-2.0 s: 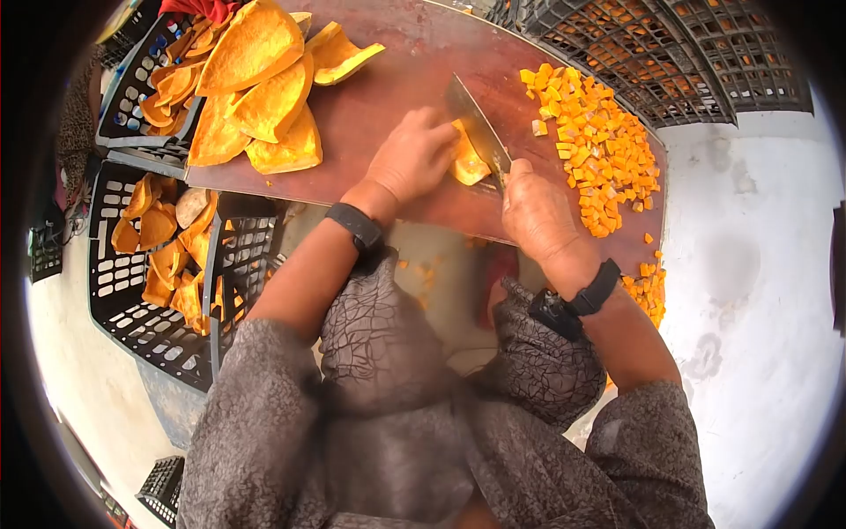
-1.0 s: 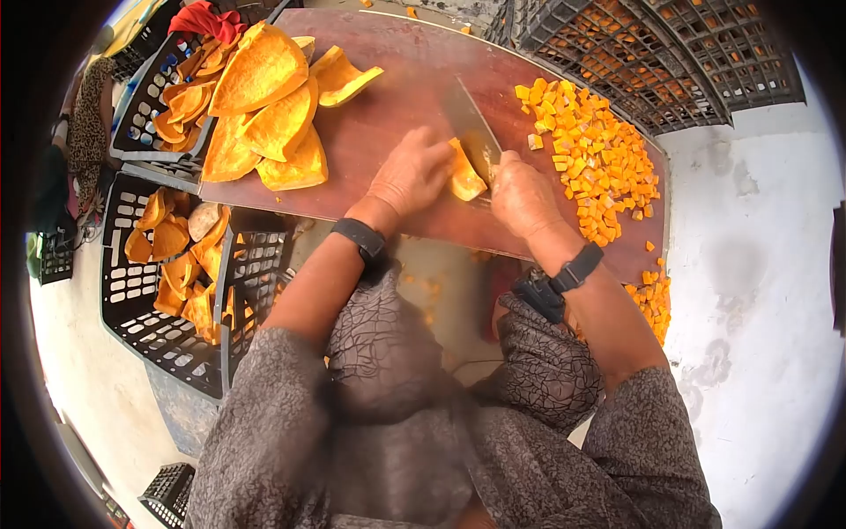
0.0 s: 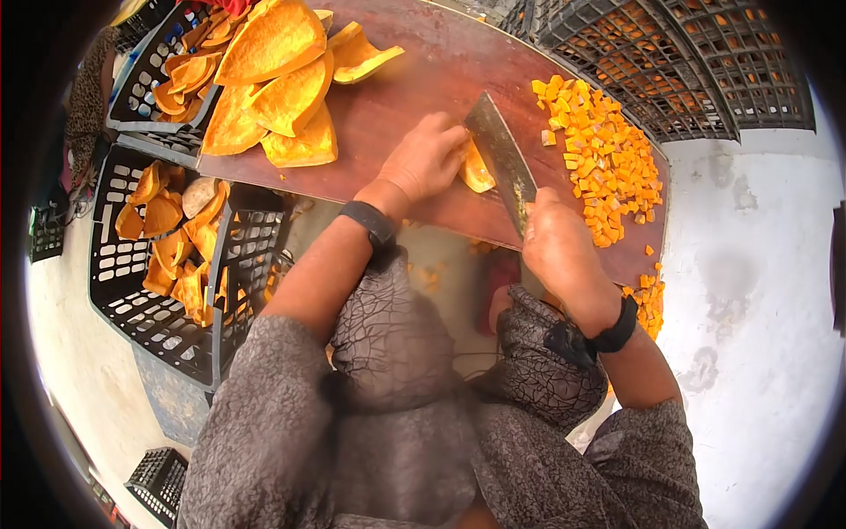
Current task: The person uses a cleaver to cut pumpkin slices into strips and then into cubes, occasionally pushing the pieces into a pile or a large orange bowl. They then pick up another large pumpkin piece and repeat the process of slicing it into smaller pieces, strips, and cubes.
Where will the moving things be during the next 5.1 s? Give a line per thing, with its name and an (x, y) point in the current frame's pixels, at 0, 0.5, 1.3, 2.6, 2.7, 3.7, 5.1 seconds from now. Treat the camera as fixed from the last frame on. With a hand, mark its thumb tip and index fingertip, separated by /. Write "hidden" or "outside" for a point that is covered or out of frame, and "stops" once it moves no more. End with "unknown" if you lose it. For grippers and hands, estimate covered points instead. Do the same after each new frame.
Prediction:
steel cleaver: (501, 156) (487, 139) (491, 151) (506, 150) (503, 156) (482, 141) (500, 105)
left hand: (459, 152)/(463, 142) (458, 153)/(465, 143) (456, 153)/(462, 146) (451, 149)/(458, 139) (450, 149)/(457, 139) (451, 148)/(457, 141) (447, 127)/(451, 127)
right hand: (535, 218)/(538, 213) (516, 191)/(519, 189) (516, 210)/(522, 203) (533, 203)/(540, 205) (532, 210)/(540, 213) (499, 196)/(506, 193) (530, 157)/(538, 157)

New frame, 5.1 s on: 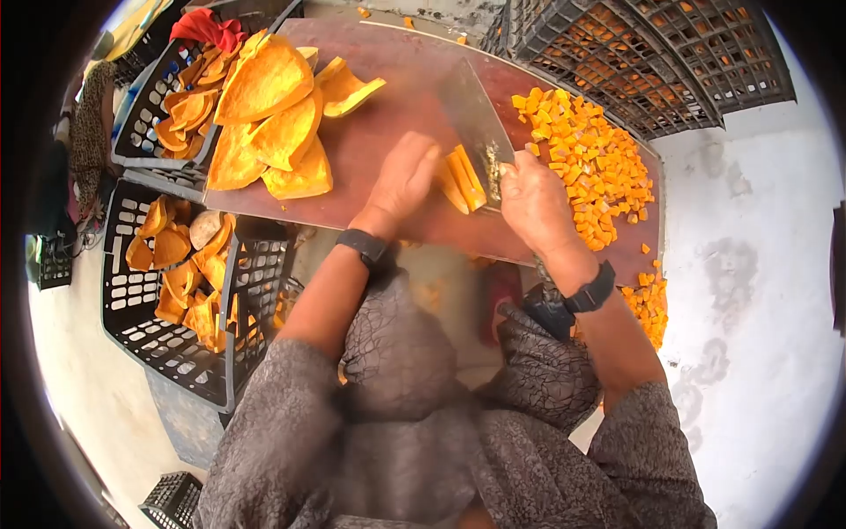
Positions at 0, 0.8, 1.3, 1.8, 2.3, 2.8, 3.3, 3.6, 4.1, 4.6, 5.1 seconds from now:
steel cleaver: (476, 126) (546, 174) (555, 174) (558, 179) (546, 172) (541, 174) (556, 182) stops
small pumpkin slice: (460, 180) (488, 176) (483, 159) (469, 150) hidden hidden hidden hidden hidden hidden hidden
pumpkin strip: hidden hidden hidden hidden (506, 155) (507, 152) (511, 151) (514, 154) (521, 150) (533, 200) (531, 190)
left hand: (430, 151)/(434, 150) (477, 229)/(485, 172) (484, 213)/(510, 192) (470, 198)/(486, 180) (495, 187)/(513, 173) (490, 189)/(498, 180) (486, 177)/(496, 168) (492, 182)/(507, 171) (496, 169)/(514, 155) (504, 204)/(515, 197) (506, 201)/(513, 193)
right hand: (509, 171)/(517, 170) (554, 218)/(561, 216) (559, 219)/(567, 217) (563, 219)/(569, 219) (553, 221)/(560, 217) (554, 220)/(560, 217) (571, 223)/(575, 228) (567, 224)/(571, 229) (570, 224)/(575, 228) (572, 234)/(580, 239) (576, 227)/(580, 230)

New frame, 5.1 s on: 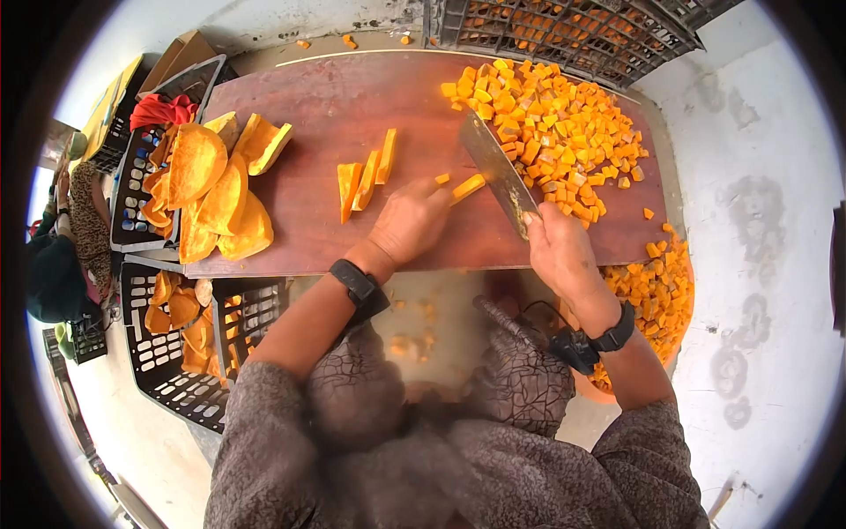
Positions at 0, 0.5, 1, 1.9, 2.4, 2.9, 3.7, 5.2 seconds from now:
steel cleaver: (497, 171) (479, 172) (500, 165) (480, 158) (485, 177) (494, 150) (470, 169) (469, 163)
pumpkin strip: (386, 156) (386, 156) (386, 156) (386, 156) (386, 156) (386, 156) (383, 154) (457, 194)
left hand: (442, 207)/(448, 197) (444, 214)/(449, 206) (458, 206)/(459, 199) (464, 208)/(464, 201) (462, 207)/(463, 201) (434, 196)/(440, 181) (384, 188)/(378, 170) (445, 219)/(462, 200)
right hand: (527, 218)/(536, 219) (509, 221)/(520, 223) (527, 215)/(538, 216) (502, 203)/(512, 206) (514, 225)/(525, 228) (518, 199)/(528, 208) (508, 213)/(520, 216) (507, 216)/(520, 219)

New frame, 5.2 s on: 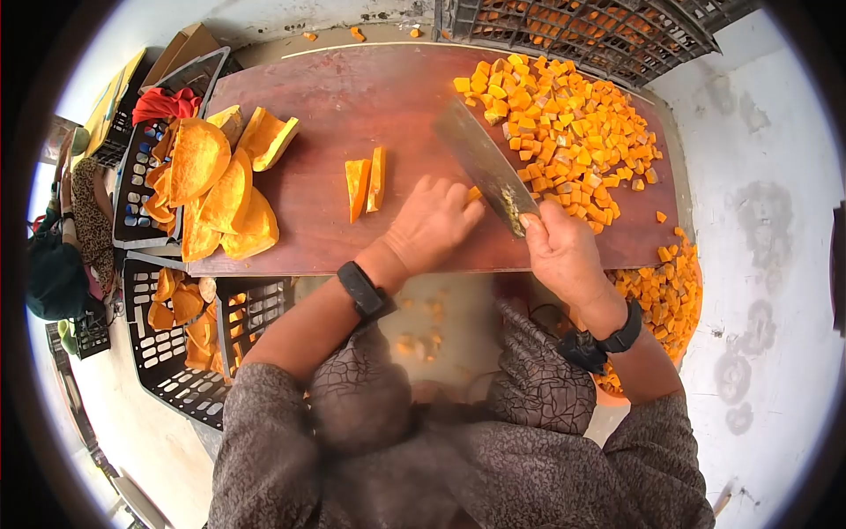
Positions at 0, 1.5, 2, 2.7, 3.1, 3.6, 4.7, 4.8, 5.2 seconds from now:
steel cleaver: (485, 163) (505, 164) (481, 159) (481, 151) (482, 173) (490, 141) (449, 147) (450, 142) (456, 160)
left hand: (459, 220)/(477, 201) (453, 211)/(452, 191) (448, 211)/(452, 201) (459, 214)/(458, 206) (458, 208)/(456, 201) (452, 209)/(458, 197) (445, 206)/(452, 199) (443, 196)/(452, 190) (442, 194)/(450, 189)
right hand: (524, 220)/(537, 223) (538, 218)/(548, 224) (511, 214)/(521, 216) (506, 198)/(516, 200) (515, 223)/(526, 225) (518, 198)/(523, 199) (478, 196)/(487, 197) (478, 195)/(487, 196) (486, 211)/(493, 211)

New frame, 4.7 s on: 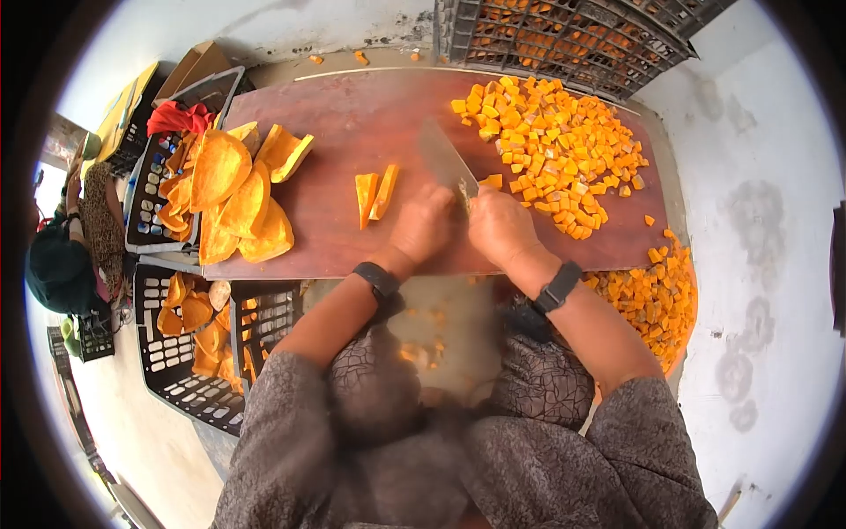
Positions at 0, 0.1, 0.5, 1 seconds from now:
steel cleaver: (447, 161) (448, 157) (454, 172) (496, 134)
right hand: (473, 204)/(482, 205) (473, 202)/(482, 204) (481, 217)/(487, 217) (508, 174)/(514, 178)

